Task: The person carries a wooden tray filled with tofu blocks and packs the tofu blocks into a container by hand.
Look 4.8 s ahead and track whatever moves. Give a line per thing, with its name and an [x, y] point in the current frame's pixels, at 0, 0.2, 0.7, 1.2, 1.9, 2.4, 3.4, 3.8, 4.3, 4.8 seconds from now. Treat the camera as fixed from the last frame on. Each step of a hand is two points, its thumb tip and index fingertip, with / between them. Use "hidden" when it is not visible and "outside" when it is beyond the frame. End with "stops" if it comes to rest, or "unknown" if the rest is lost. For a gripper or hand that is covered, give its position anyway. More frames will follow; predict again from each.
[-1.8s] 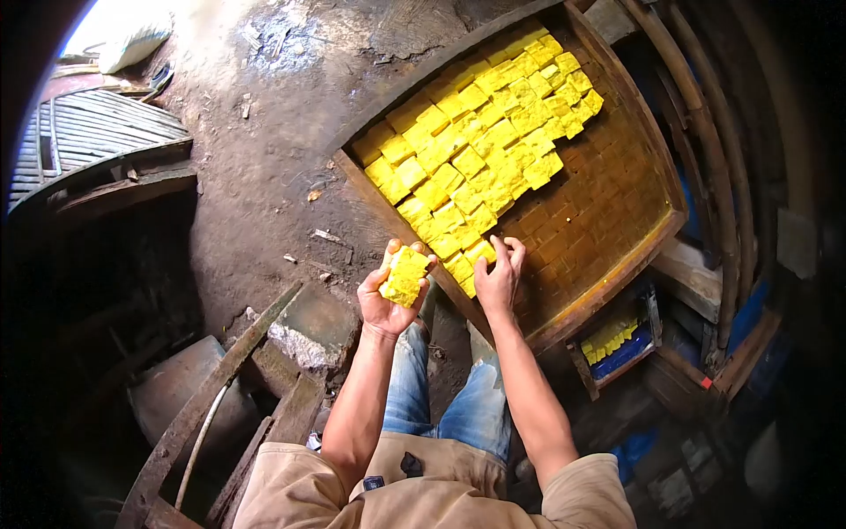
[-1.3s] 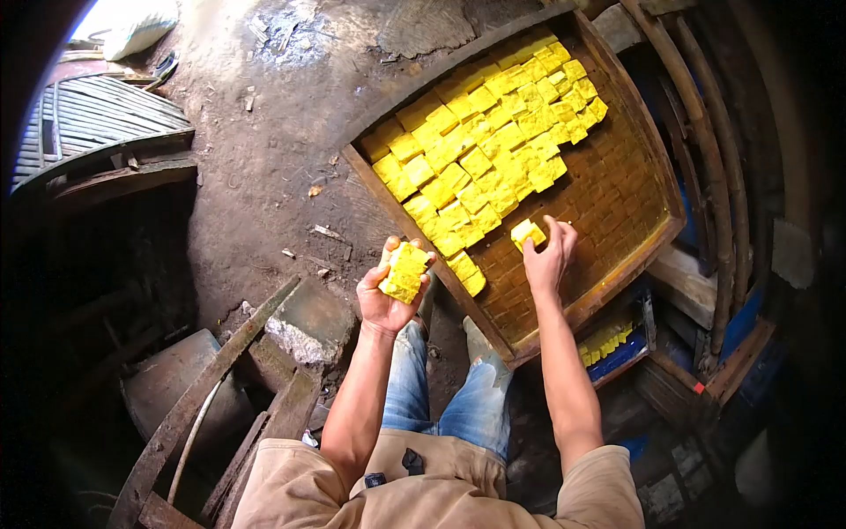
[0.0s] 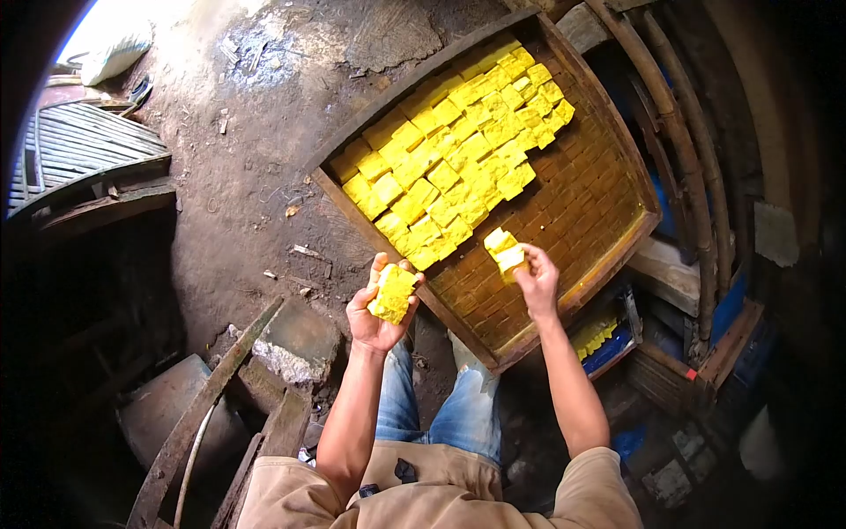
stack of yellow tofu blocks: [393, 292] [406, 292] [410, 286] [413, 264] [439, 248] [412, 270] [397, 287] [399, 288] [422, 271] [420, 311]
small bunch of yellow tofu blocks: [505, 251] [502, 248] [480, 264] [486, 259] [466, 259] [441, 283] [425, 297] [426, 300] [434, 290] hidden
small bunch of yellow tofu blocks: hidden hidden hidden [516, 180] [516, 180] [521, 183] [486, 204] [477, 214] [478, 216] [433, 291]
left hand: [372, 288]/[381, 256] [385, 285]/[395, 254] [389, 281]/[401, 251] [394, 258]/[419, 233] [414, 243]/[441, 216] [389, 268]/[411, 238] [369, 283]/[391, 252] [364, 286]/[394, 253] [394, 247]/[433, 240] [407, 281]/[440, 275]
right hand: [516, 267]/[517, 248] [509, 255]/[514, 235] [475, 280]/[500, 239] [480, 275]/[494, 245] [524, 207]/[526, 191] [524, 182]/[534, 169] [482, 208]/[495, 189] [478, 213]/[484, 195] [477, 226]/[476, 201] [452, 272]/[449, 240]

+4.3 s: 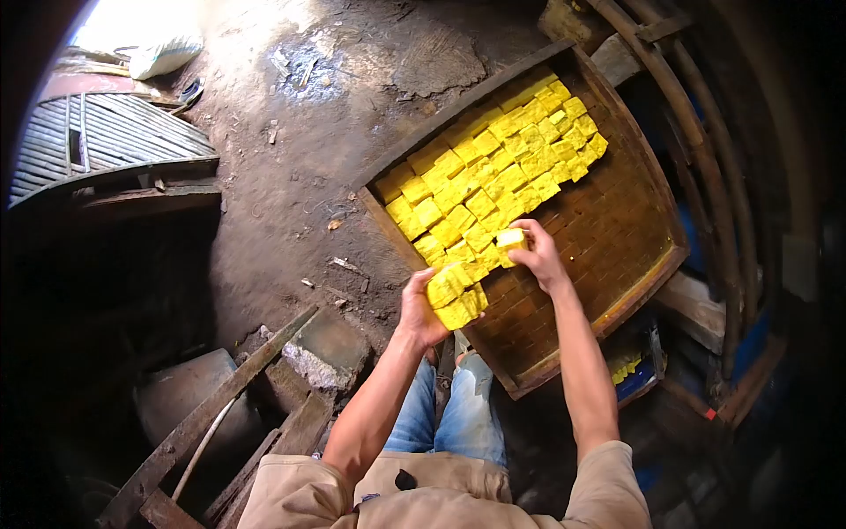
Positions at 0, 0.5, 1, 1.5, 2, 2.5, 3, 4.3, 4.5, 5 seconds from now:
stack of yellow tofu blocks: [453, 291] [448, 328] [404, 344] [397, 344] [394, 346] [401, 344] [411, 334] [432, 327] [428, 332] [442, 332]
small bunch of yellow tofu blocks: [510, 243] [462, 311] hidden hidden hidden hidden hidden hidden hidden hidden
small stack of yellow tofu blocks: hidden hidden [489, 268] [469, 276] [521, 250] [516, 259] [528, 251] [526, 252] [515, 262] [508, 276]
left hand: [429, 267]/[466, 263] [438, 299]/[469, 297] [379, 330]/[414, 312] [374, 332]/[405, 308] [370, 336]/[401, 311] [371, 334]/[403, 310] [382, 322]/[415, 298] [401, 315]/[435, 291] [402, 319]/[436, 295] [411, 315]/[449, 298]
right hand: [508, 253]/[509, 229] [480, 294]/[480, 265] [488, 273]/[495, 264] [467, 282]/[479, 267] [494, 271]/[503, 259] [511, 273]/[516, 262] [541, 249]/[547, 234] [529, 262]/[541, 227] [512, 281]/[529, 242] [491, 297]/[503, 263]

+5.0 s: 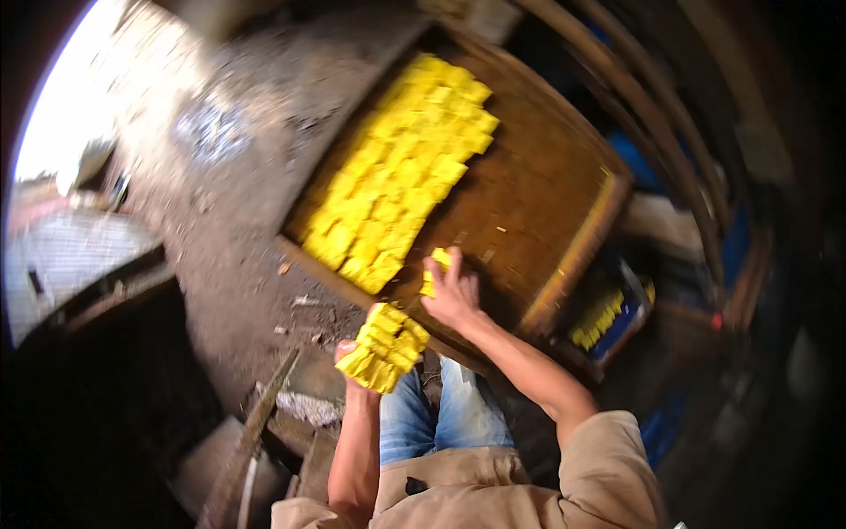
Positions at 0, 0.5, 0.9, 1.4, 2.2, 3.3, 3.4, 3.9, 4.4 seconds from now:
stack of yellow tofu blocks: [383, 348] [467, 352] [560, 365] [594, 364] [605, 365] [601, 358] [602, 355] [620, 329] [604, 291]
small stack of yellow tofu blocks: [435, 271] [555, 301] [619, 344] [596, 325] [668, 328] [668, 328] [668, 328] hidden hidden
left hand: [349, 342]/[380, 314] [442, 339]/[476, 319] [550, 346]/[565, 344] [588, 354]/[598, 350] [604, 339]/[613, 351] [602, 344]/[602, 341] [602, 340]/[604, 339] [619, 316]/[601, 315] [594, 337]/[587, 331]
right hand: [429, 295]/[428, 259] [527, 313]/[535, 285] [605, 349]/[615, 339] [581, 324]/[593, 323] [603, 379]/[615, 358] [598, 321]/[610, 315] [613, 332]/[618, 325] [632, 328]/[622, 318] [594, 289]/[609, 283]

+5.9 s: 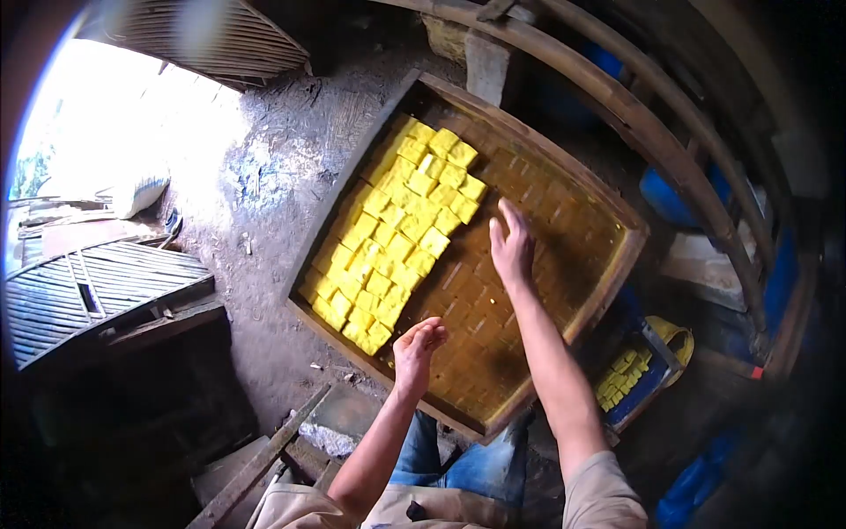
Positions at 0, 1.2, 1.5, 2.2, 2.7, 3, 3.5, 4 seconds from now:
handful of yellow tofu blocks: [440, 230] [445, 217] [436, 224] [406, 248] [640, 393] [637, 379] [635, 362] [643, 366]
left hand: [426, 327]/[436, 321] [397, 298]/[405, 289] [386, 295]/[393, 286] [397, 329]/[403, 320] [505, 395]/[507, 383] [551, 415]/[549, 404] [555, 420]/[554, 408] [554, 428]/[553, 413]
right hand: [495, 221]/[502, 202] [449, 223]/[454, 207] [436, 227]/[445, 211] [402, 266]/[407, 234] [643, 408]/[647, 384] [632, 385]/[638, 370] [632, 372]/[633, 358] [644, 376]/[650, 368]

